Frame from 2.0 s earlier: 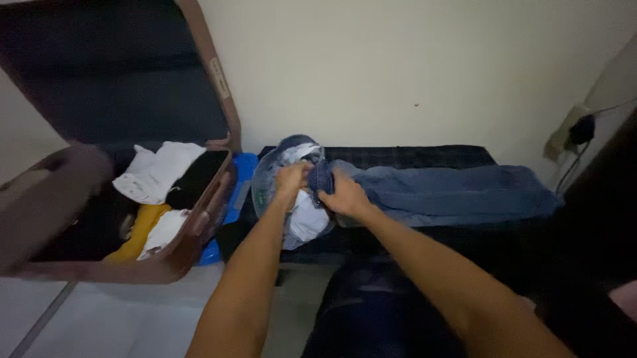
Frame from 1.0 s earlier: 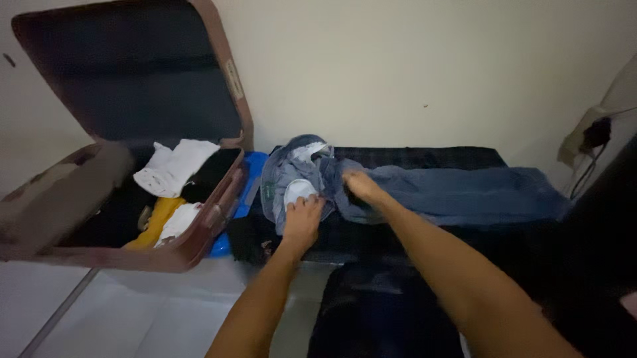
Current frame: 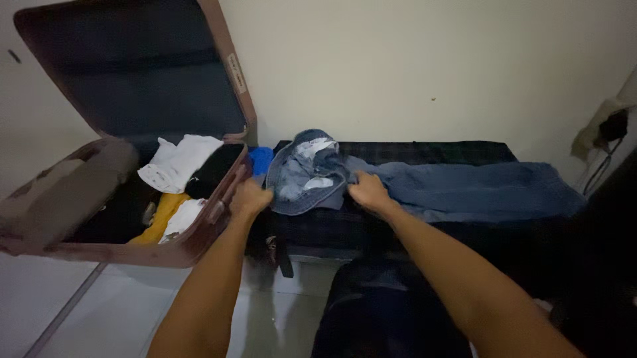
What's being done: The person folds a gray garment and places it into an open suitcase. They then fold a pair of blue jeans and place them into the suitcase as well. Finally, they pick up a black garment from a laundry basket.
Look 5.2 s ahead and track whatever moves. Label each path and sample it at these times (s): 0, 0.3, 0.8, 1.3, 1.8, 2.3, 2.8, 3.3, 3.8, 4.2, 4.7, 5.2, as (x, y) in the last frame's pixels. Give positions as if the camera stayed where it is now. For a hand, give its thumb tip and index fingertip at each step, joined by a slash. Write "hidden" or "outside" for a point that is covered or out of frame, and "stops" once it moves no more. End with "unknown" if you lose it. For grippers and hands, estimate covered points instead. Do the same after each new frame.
left hand: (271, 188)/(260, 187) (283, 190)/(282, 195) (243, 164)/(247, 171) (305, 156)/(300, 159) (286, 156)/(277, 142) (329, 162)/(324, 149) (330, 151)/(313, 141) (267, 147)/(276, 159) (265, 194)/(268, 179) (289, 178)/(295, 158) (289, 192)/(300, 171) (368, 208)/(368, 163)
right hand: (352, 187)/(356, 174) (361, 181)/(361, 165) (349, 206)/(352, 173) (347, 205)/(350, 177) (346, 207)/(345, 183) (346, 210)/(349, 183) (345, 210)/(352, 182) (345, 212)/(348, 182) (345, 208)/(350, 184) (345, 212)/(352, 179) (453, 190)/(450, 180) (484, 205)/(482, 186)

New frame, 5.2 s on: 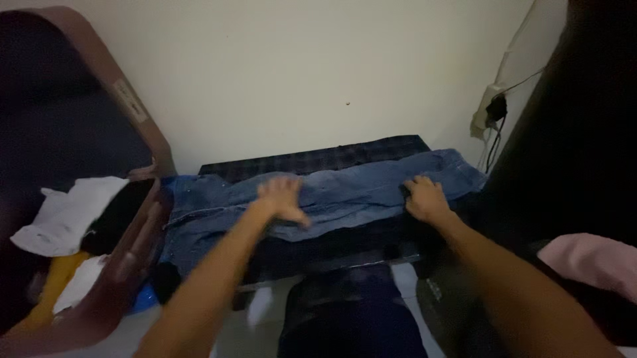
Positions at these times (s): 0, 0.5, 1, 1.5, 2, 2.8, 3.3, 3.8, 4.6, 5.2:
blue jeans: (333, 196) (317, 204) (314, 203) (315, 201) (314, 203) (312, 199) (333, 196) (318, 202) (304, 205) (296, 206)
left hand: (305, 226)/(298, 179) (406, 210)/(398, 186) (412, 205)/(411, 186) (417, 205)/(418, 188) (437, 198)/(423, 174) (423, 213)/(417, 187) (349, 216)/(335, 193) (381, 205)/(369, 194) (382, 172)/(369, 179) (389, 180)/(379, 160)
right hand: (411, 200)/(407, 183) (466, 183)/(475, 161) (473, 171)/(481, 181) (500, 161)/(491, 160) (494, 171)/(475, 177) (464, 178)/(478, 194) (473, 181)/(495, 189) (468, 166)/(471, 166) (383, 206)/(379, 179) (388, 183)/(390, 163)

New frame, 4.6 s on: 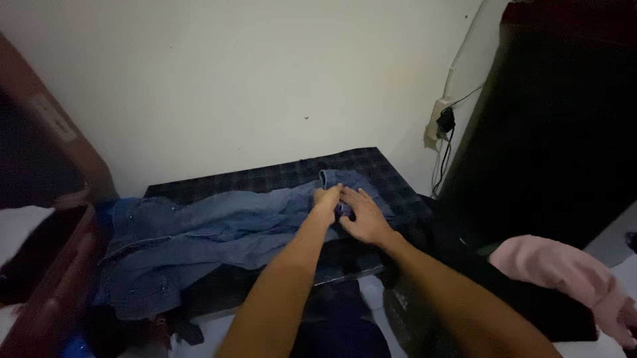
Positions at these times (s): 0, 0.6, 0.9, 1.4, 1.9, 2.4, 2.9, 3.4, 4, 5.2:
blue jeans: (264, 221) (255, 222) (254, 220) (252, 221) (252, 223) (252, 225) (254, 226) (246, 231) (259, 231) (272, 221)
left hand: (342, 183)/(330, 190) (349, 191)/(338, 171) (345, 196)/(336, 182) (344, 197)/(334, 183) (342, 197)/(333, 183) (346, 200)/(334, 184) (236, 214)/(225, 209) (226, 222)/(218, 220) (126, 259)/(109, 251) (200, 283)/(164, 241)
right hand: (345, 218)/(339, 191) (348, 194)/(350, 173) (347, 199)/(350, 182) (345, 199)/(349, 182) (345, 201)/(351, 182) (360, 195)/(378, 190) (361, 195)/(373, 189) (258, 219)/(256, 202) (169, 251)/(171, 227) (208, 202)/(206, 195)

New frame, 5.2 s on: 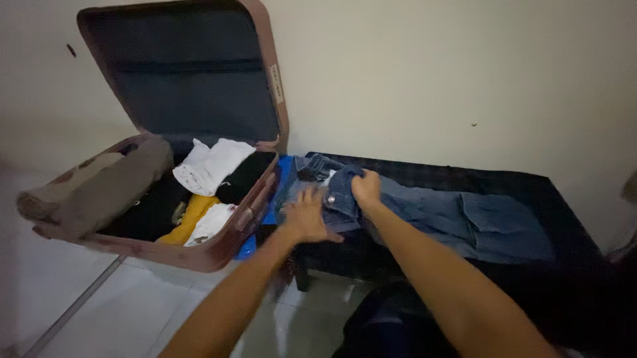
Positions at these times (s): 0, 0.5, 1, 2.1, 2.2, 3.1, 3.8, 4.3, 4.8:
blue jeans: (408, 211) (406, 210) (400, 212) (395, 211) (395, 212) (398, 214) (401, 213) (384, 212) (395, 211)
left hand: (338, 239)/(319, 195) (281, 167)/(283, 163) (312, 175)/(285, 179) (302, 180)/(304, 176) (303, 173)/(307, 168) (285, 193)/(293, 185) (315, 196)/(327, 181) (277, 183)/(278, 179) (390, 195)/(386, 171)
right hand: (356, 176)/(354, 170) (351, 177)/(350, 169) (348, 209)/(337, 195) (333, 188)/(321, 175) (331, 182)/(323, 171) (328, 211)/(332, 202) (345, 179)/(352, 180) (410, 188)/(408, 184) (457, 197)/(454, 183)

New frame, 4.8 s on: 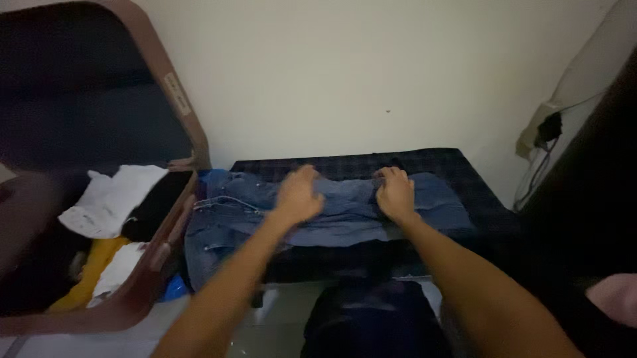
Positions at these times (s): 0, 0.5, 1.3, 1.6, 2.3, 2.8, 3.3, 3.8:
blue jeans: (328, 211) (312, 213) (287, 216) (286, 218) (286, 216) (283, 210) (300, 193) (311, 169)
left hand: (320, 197)/(313, 173) (403, 215)/(403, 196) (363, 159)/(374, 171) (343, 189)/(326, 192) (374, 229)/(365, 215) (344, 207)/(342, 214) (292, 185)/(302, 190) (278, 164)/(284, 170)
right hand: (384, 186)/(378, 173) (436, 199)/(457, 194) (357, 180)/(367, 169) (368, 188)/(374, 184) (356, 193)/(371, 198) (357, 180)/(370, 185) (375, 166)/(389, 168) (400, 166)/(414, 166)

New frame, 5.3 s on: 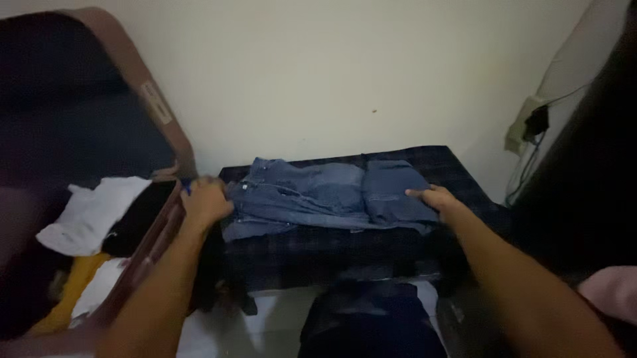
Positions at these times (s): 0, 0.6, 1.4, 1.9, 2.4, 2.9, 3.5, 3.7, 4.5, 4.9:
blue jeans: (328, 195) (324, 198) (305, 201) (297, 202) (289, 204) (285, 201) stops
left hand: (225, 205)/(221, 190) (378, 196)/(364, 176) (335, 154)/(354, 168) (306, 178)/(298, 190) (329, 175)/(321, 158) (323, 175)/(312, 168) stops
right hand: (406, 192)/(431, 189) (403, 192)/(420, 188) (361, 149)/(368, 157) (323, 183)/(320, 164) (310, 196)/(322, 169) (311, 200)/(321, 170) stops

